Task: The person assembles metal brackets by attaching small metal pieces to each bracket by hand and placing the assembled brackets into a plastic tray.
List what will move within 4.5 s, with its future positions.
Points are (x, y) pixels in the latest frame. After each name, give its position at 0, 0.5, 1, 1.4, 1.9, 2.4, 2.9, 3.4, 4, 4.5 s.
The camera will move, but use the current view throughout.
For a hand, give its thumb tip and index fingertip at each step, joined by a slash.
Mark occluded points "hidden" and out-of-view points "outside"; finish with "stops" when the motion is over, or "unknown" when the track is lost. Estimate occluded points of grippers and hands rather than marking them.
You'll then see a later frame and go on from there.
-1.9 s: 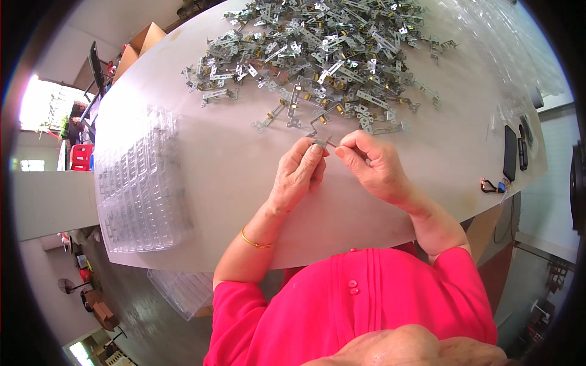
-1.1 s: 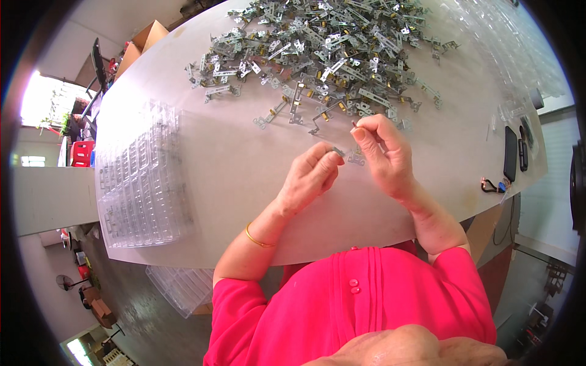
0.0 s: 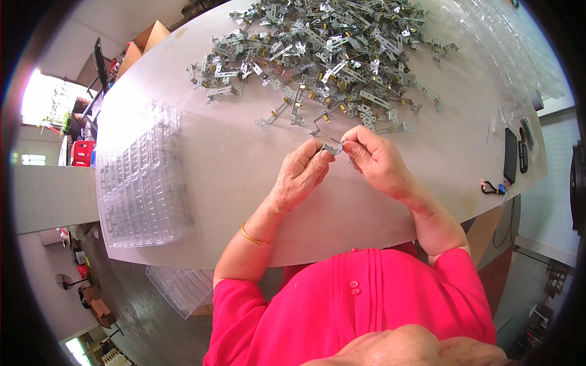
metal bracket with brass fitting: (328, 150) (334, 165) (326, 156) (341, 149) (330, 140) (333, 143) (344, 147) (343, 146) (348, 129) (156, 132)
thin metal pin tool: (336, 141) (334, 150) (335, 144) (349, 126) (336, 141) (335, 152) (351, 125) (355, 117) (335, 152) (321, 178)
left hand: (327, 150)/(330, 160) (339, 169)/(336, 162) (331, 156)/(327, 150) (333, 162)/(342, 146) (332, 156)/(326, 125) (335, 161)/(331, 129) (335, 165)/(345, 143) (340, 160)/(335, 131) (341, 148)/(337, 142) (158, 152)/(155, 148)
right hand: (344, 144)/(344, 147) (343, 152)/(340, 153) (343, 148)/(341, 148) (353, 133)/(353, 132) (346, 147)/(348, 146) (342, 154)/(347, 151) (361, 129)/(358, 128) (362, 122)/(357, 124) (365, 120)/(360, 117) (327, 177)/(329, 176)

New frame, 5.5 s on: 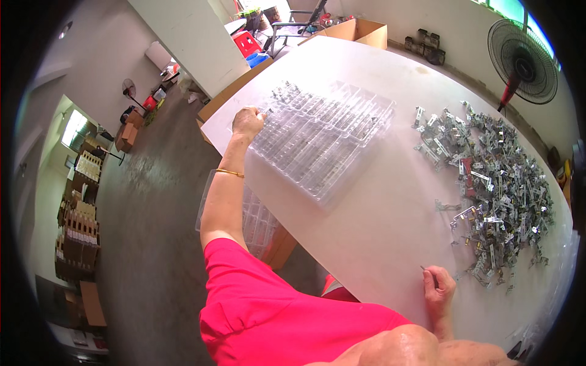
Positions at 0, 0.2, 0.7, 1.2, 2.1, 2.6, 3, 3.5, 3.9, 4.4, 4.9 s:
metal bracket with brass fitting: (465, 273) (465, 273) (465, 273) (465, 273) (458, 270) (458, 267) (458, 254) (450, 261) (446, 260) (447, 261) (450, 254)
thin metal pin tool: (423, 268) (423, 268) (422, 272) (416, 274) (495, 266) (481, 263) (469, 261) (473, 264) (471, 264) (475, 269) (465, 261)
left hand: (265, 115)/(259, 118) (266, 119)/(259, 120) (266, 122)/(259, 122) (428, 222)/(429, 219) (442, 270)/(449, 261) (451, 269)/(452, 259) (446, 255)/(446, 252) (445, 269)/(446, 255) (440, 268)/(448, 252) (442, 273)/(449, 258) (446, 265)/(451, 251)
right hand: (425, 272)/(428, 273) (426, 272)/(428, 273) (426, 274)/(428, 274) (418, 281)/(422, 279) (499, 269)/(495, 269) (481, 269)/(479, 270) (466, 268)/(468, 269) (472, 270)/(477, 271) (468, 270)/(473, 269) (475, 273)/(477, 273) (466, 269)/(470, 265)

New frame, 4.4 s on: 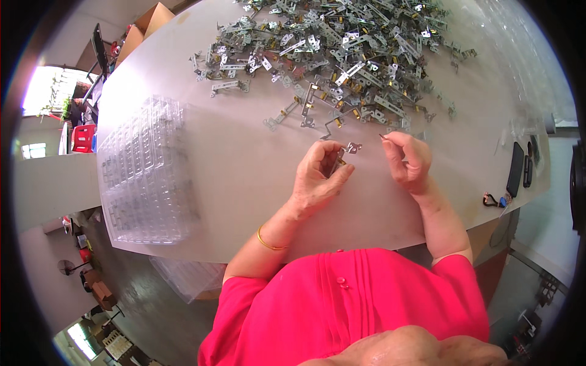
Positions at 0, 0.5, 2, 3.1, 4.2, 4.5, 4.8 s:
metal bracket with brass fitting: (339, 160) (334, 149) (331, 150) (325, 145) (338, 148) (346, 154) (352, 161)
thin metal pin tool: (382, 136) (359, 141) (349, 139) (360, 133) (352, 137) (352, 137) (370, 130)
left hand: (350, 169)/(344, 148) (346, 158)/(338, 141) (339, 155)/(331, 142) (335, 148)/(327, 139) (337, 154)/(336, 141) (341, 158)/(343, 146) (350, 168)/(354, 154)
right hand: (386, 141)/(387, 139) (370, 147)/(369, 140) (358, 148)/(361, 138) (366, 142)/(366, 144) (366, 139)/(360, 140) (368, 137)/(357, 145) (368, 140)/(366, 143)

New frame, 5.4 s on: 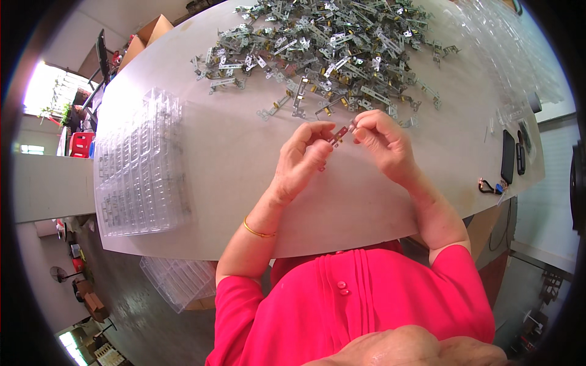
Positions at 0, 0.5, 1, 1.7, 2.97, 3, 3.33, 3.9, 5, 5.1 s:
metal bracket with brass fitting: (340, 135) (331, 125) (320, 132) (322, 132) (322, 132) (322, 132) (323, 131) (337, 141) (346, 138) (348, 139)
thin metal pin tool: (353, 125) (352, 123) (341, 133) (340, 134) (343, 128) (343, 128) (341, 129) (339, 131) (358, 116) (356, 116)
left hand: (329, 142)/(331, 129) (314, 129)/(326, 116) (315, 127)/(325, 140) (319, 131)/(321, 143) (311, 127)/(322, 142) (312, 126)/(322, 141) (314, 128)/(323, 143) (332, 143)/(328, 147) (332, 146)/(335, 142) (334, 148)/(341, 151)
right hand: (357, 137)/(358, 134) (365, 122)/(357, 125) (348, 142)/(348, 146) (347, 144)/(351, 146) (350, 135)/(350, 140) (350, 136)/(350, 140) (348, 136)/(348, 140) (352, 130)/(346, 134) (362, 122)/(359, 122) (361, 123)/(358, 121)

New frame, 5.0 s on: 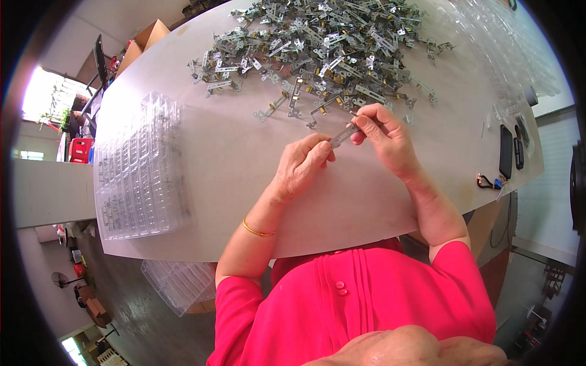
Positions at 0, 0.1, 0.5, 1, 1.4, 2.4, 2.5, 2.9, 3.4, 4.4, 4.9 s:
metal bracket with brass fitting: (342, 136) (345, 137) (333, 127) (331, 131) (331, 130) (341, 138) (339, 142) (336, 140) (293, 126) (101, 169) (110, 161)
thin metal pin tool: (353, 114) (352, 114) (343, 123) (343, 124) (339, 132) (354, 113) (352, 115) (345, 117) (331, 130) (348, 135) (349, 135)
left hand: (328, 144)/(331, 141) (331, 146)/(338, 150) (330, 141)/(325, 135) (331, 142)/(325, 130) (328, 141)/(323, 132) (338, 147)/(326, 132) (338, 149)/(330, 137) (335, 148)/(329, 139) (302, 126)/(295, 122) (106, 165)/(106, 173) (116, 160)/(115, 166)
right hand: (358, 120)/(355, 120) (357, 121)/(354, 120) (352, 130)/(353, 129) (352, 132)/(355, 131) (349, 137)/(351, 137) (361, 117)/(355, 117) (358, 121)/(354, 120) (351, 125)/(348, 123) (342, 132)/(343, 130) (350, 141)/(350, 138) (349, 140)/(352, 140)

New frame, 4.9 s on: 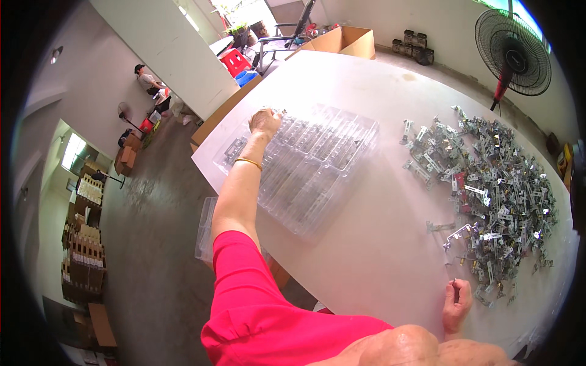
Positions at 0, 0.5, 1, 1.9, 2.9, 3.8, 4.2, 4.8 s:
metal bracket with brass fitting: (277, 113) (275, 113) (259, 135) hidden hidden hidden hidden hidden
metal bracket with brass fitting: (460, 256) (460, 256) (460, 256) (458, 250) (457, 267) (446, 266) (447, 267) (450, 273)
thin metal pin tool: (453, 282) (454, 279) (449, 282) (421, 294) (451, 284) (455, 275) stops
left hand: (280, 115)/(273, 118) (277, 113)/(271, 114) (405, 195)/(401, 187) (454, 256)/(454, 241) (452, 274)/(450, 266) (442, 270)/(450, 256) (439, 272)/(450, 259) (438, 272)/(453, 263)
right hand: (450, 285)/(452, 286) (451, 284)/(452, 284) (447, 286)/(449, 287) (418, 302)/(424, 300) (445, 290)/(447, 288) (453, 286)/(453, 282) (453, 286)/(453, 282) (451, 286)/(457, 278)

